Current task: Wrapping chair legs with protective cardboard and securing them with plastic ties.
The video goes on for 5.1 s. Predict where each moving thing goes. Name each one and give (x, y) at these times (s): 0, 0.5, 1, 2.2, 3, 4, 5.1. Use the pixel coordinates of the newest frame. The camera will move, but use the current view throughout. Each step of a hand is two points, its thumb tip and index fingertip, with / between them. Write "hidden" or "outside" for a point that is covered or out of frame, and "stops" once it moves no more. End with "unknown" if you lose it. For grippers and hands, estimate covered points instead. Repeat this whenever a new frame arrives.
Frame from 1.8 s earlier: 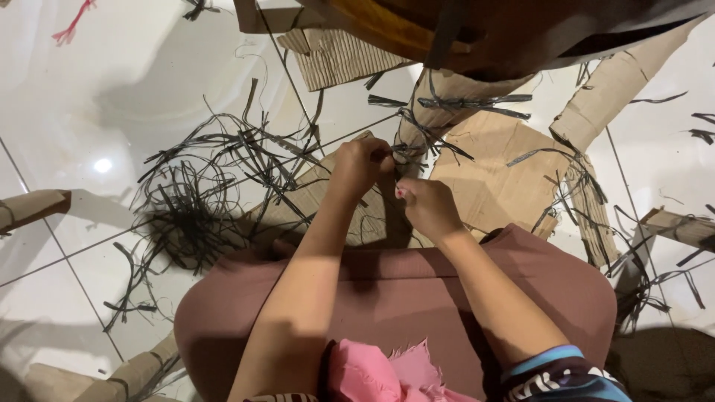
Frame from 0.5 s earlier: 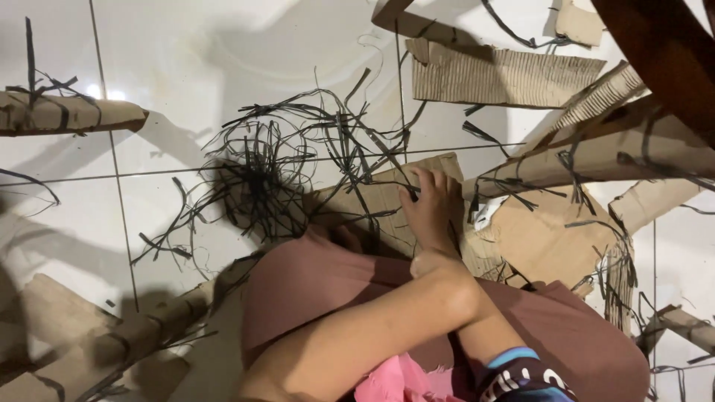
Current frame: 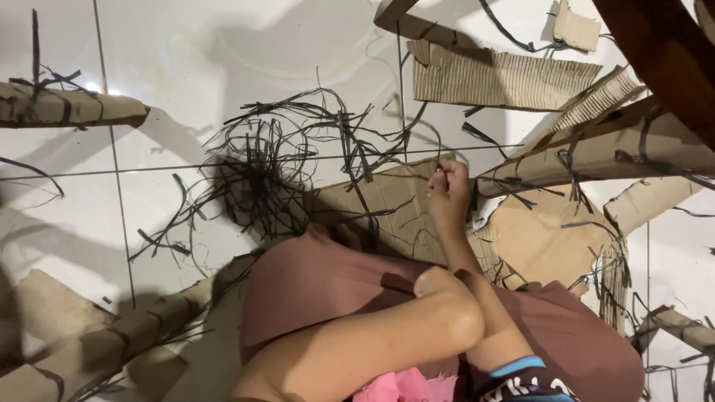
wooden chair wrapped in cardboard: (665, 61) (665, 61) (665, 61) (665, 61) (665, 61) (665, 61) outside
black plastic tie: (360, 156) (362, 175) (495, 210) (491, 224) (461, 186) (491, 209) hidden
left hand: (397, 247)/(393, 241) (455, 286)/(443, 275) (448, 258)/(441, 248) (503, 244)/(489, 225) (439, 170)/(438, 166) (419, 189)/(413, 142) (472, 154)/(455, 134)
right hand: (432, 171)/(434, 165) (365, 202)/(378, 191) (507, 234)/(507, 230) (496, 220)/(491, 225) (495, 248)/(485, 233) (482, 220)/(500, 201) (387, 201)/(389, 190)

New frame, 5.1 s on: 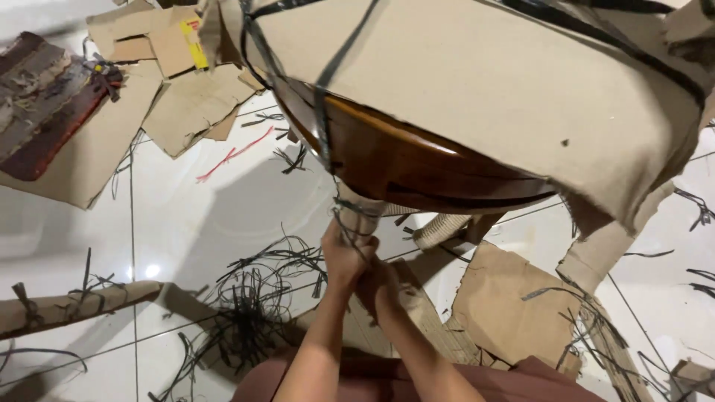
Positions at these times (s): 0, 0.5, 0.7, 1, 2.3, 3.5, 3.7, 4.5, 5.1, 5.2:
wooden chair wrapped in cardboard: (458, 106) (435, 123) (435, 125) (442, 126) (363, 148) (326, 160) stops
narrow corrugated cardboard strip: (441, 229) (441, 229) (441, 229) (441, 229) (441, 229) (441, 229) (473, 219) (424, 279) (406, 218) (405, 211)
black plastic tie: hidden (346, 280) (347, 278) hidden (428, 267) (426, 274) (428, 268) (468, 289) (468, 253) (471, 245)
left hand: (376, 240)/(359, 230) (365, 236)/(350, 241) (357, 241)/(346, 244) (387, 298)/(360, 291) (385, 266)/(360, 247) (412, 310)/(399, 326) (419, 333)/(415, 320) (416, 295)/(416, 282) (416, 249)/(390, 225) (416, 243)/(389, 229)
right hand: (365, 292)/(365, 283) (348, 271)/(351, 269) (355, 271)/(354, 267) (453, 285)/(437, 283) (426, 264)/(439, 255) (434, 264)/(432, 240) (436, 254)/(436, 235) (446, 272)/(446, 266) (494, 178)/(488, 198) (508, 167)/(501, 185)

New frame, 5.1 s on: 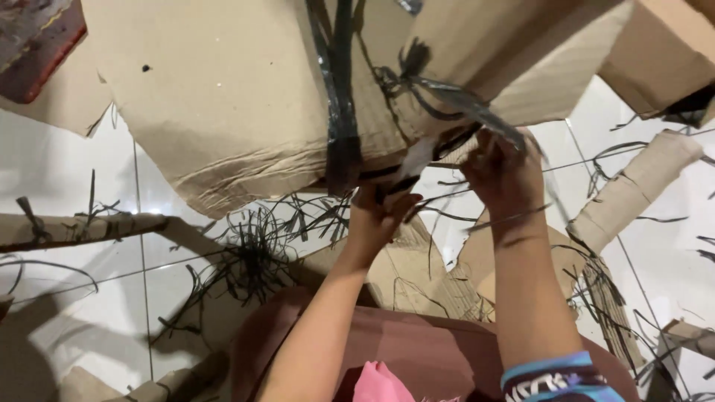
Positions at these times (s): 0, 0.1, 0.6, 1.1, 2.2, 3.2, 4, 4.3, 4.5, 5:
narrow corrugated cardboard strip: (416, 165) (415, 159) (427, 172) (415, 189) (392, 211) (387, 211) (387, 211) (387, 211) (396, 209) (389, 198)
black plastic tie: (475, 207) (479, 198) (479, 193) (465, 218) (421, 233) (435, 244) (412, 257) (466, 265) (479, 197) (426, 194)
left hand: (423, 200)/(397, 176) (423, 195)/(395, 181) (430, 210)/(408, 185) (414, 217)/(387, 192) (375, 208)/(370, 201) (403, 278)/(399, 245) (399, 263)/(398, 263) (368, 251)/(369, 244) (393, 236)/(370, 205) (403, 202)/(379, 183)
right hand: (507, 129)/(499, 150) (523, 116)/(514, 137) (527, 140)/(524, 155) (454, 210)/(462, 177) (394, 232)/(414, 223) (437, 250)/(434, 238) (428, 262)/(416, 264) (481, 257)/(490, 268) (490, 215)/(494, 224) (432, 195)/(420, 197)

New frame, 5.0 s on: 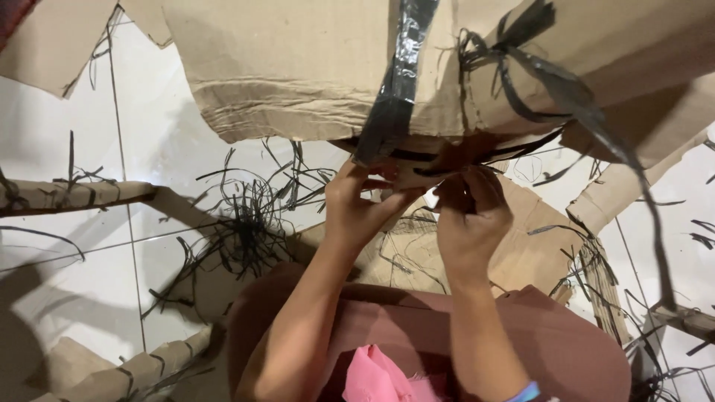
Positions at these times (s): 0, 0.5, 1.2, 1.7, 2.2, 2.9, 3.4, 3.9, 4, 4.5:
black plastic tie: (447, 179) (436, 177) (392, 183) (433, 183) (441, 202) (430, 211) (427, 219) (445, 210) (446, 207) (435, 201)
left hand: (420, 186)/(396, 163) (397, 166)/(403, 168) (400, 167)/(398, 168) (422, 206)/(436, 204) (433, 204)/(428, 196) (423, 207)/(433, 202) (423, 219)/(444, 218) (413, 214)/(424, 210) (408, 199)/(413, 196) (423, 190)/(427, 191)
right hand: (454, 180)/(441, 181) (418, 177)/(437, 155) (423, 183)/(461, 182) (442, 182)/(453, 182) (444, 219)/(440, 229) (446, 204)/(439, 192) (441, 198)/(433, 203) (431, 203)/(438, 201) (440, 208)/(434, 204) (437, 214)/(432, 228)

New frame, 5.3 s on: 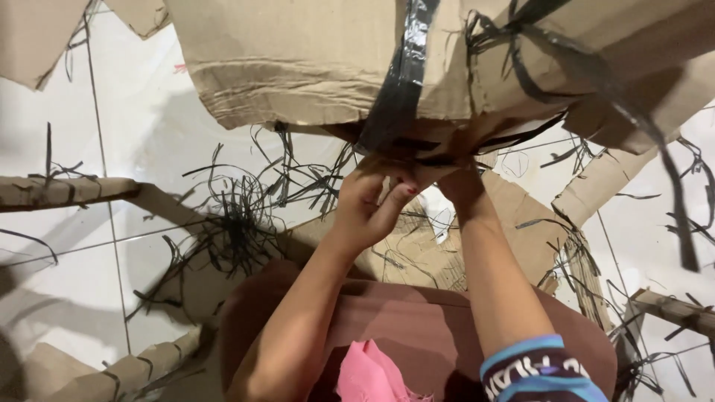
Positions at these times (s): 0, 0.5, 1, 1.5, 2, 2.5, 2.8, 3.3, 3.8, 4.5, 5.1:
wooden chair wrapped in cardboard: (413, 67) (413, 67) (413, 67) (413, 67) (413, 67) (413, 67) (409, 69) (428, 63) (462, 65) (496, 80) (496, 80)
narrow corrugated cardboard strip: (425, 173) (423, 174) (411, 186) (419, 187) (419, 171) (416, 154) stops
black plastic tie: (397, 170) (430, 180) (423, 177) (413, 174) (403, 170) (439, 178) (452, 180) (454, 191) (442, 188) (456, 188) (436, 183)
left hand: (416, 185)/(416, 189) (405, 182)/(404, 186) (379, 155)/(379, 135) (382, 159)/(379, 134) (398, 164)/(393, 153) (420, 179)/(418, 179) (427, 178)/(422, 174) (427, 184)/(426, 184) (417, 174)/(417, 185) (442, 175)/(440, 171) (429, 186)/(432, 184)
right hand: (449, 139)/(453, 125) (447, 162)/(447, 136) (430, 162)/(418, 154) (466, 165)/(471, 159) (433, 161)/(472, 146) (485, 191)/(482, 151) (524, 162)/(489, 110) (492, 138)/(494, 146) (492, 165)/(504, 160) (458, 223)/(451, 236) (417, 204)/(449, 176)

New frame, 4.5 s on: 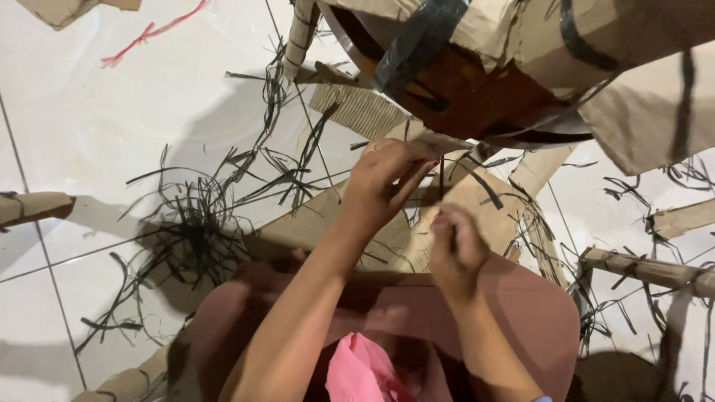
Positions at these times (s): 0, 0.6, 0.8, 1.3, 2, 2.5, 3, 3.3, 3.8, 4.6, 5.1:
black plastic tie: (447, 171) (430, 169) (425, 171) (416, 164) (403, 161) (401, 157) (419, 161) (410, 154) (408, 148) (396, 147) (387, 157)
left hand: (433, 159)/(432, 155) (421, 172)/(423, 169) (415, 169)/(423, 172) (403, 162)/(411, 169) (407, 170)/(406, 167) (410, 160)/(416, 149) (407, 165)/(403, 138) (404, 169)/(386, 132) (405, 139)/(398, 123) (383, 155)/(395, 163) (311, 130)/(340, 169)
right hand: (448, 207)/(441, 220) (409, 193)/(447, 162) (425, 172)/(439, 175) (417, 160)/(419, 175) (424, 166)/(422, 174) (427, 156)/(431, 166) (427, 164)/(428, 170) (429, 168)/(424, 166) (413, 167)/(409, 163) (402, 162)/(399, 166) (394, 161)/(393, 163)

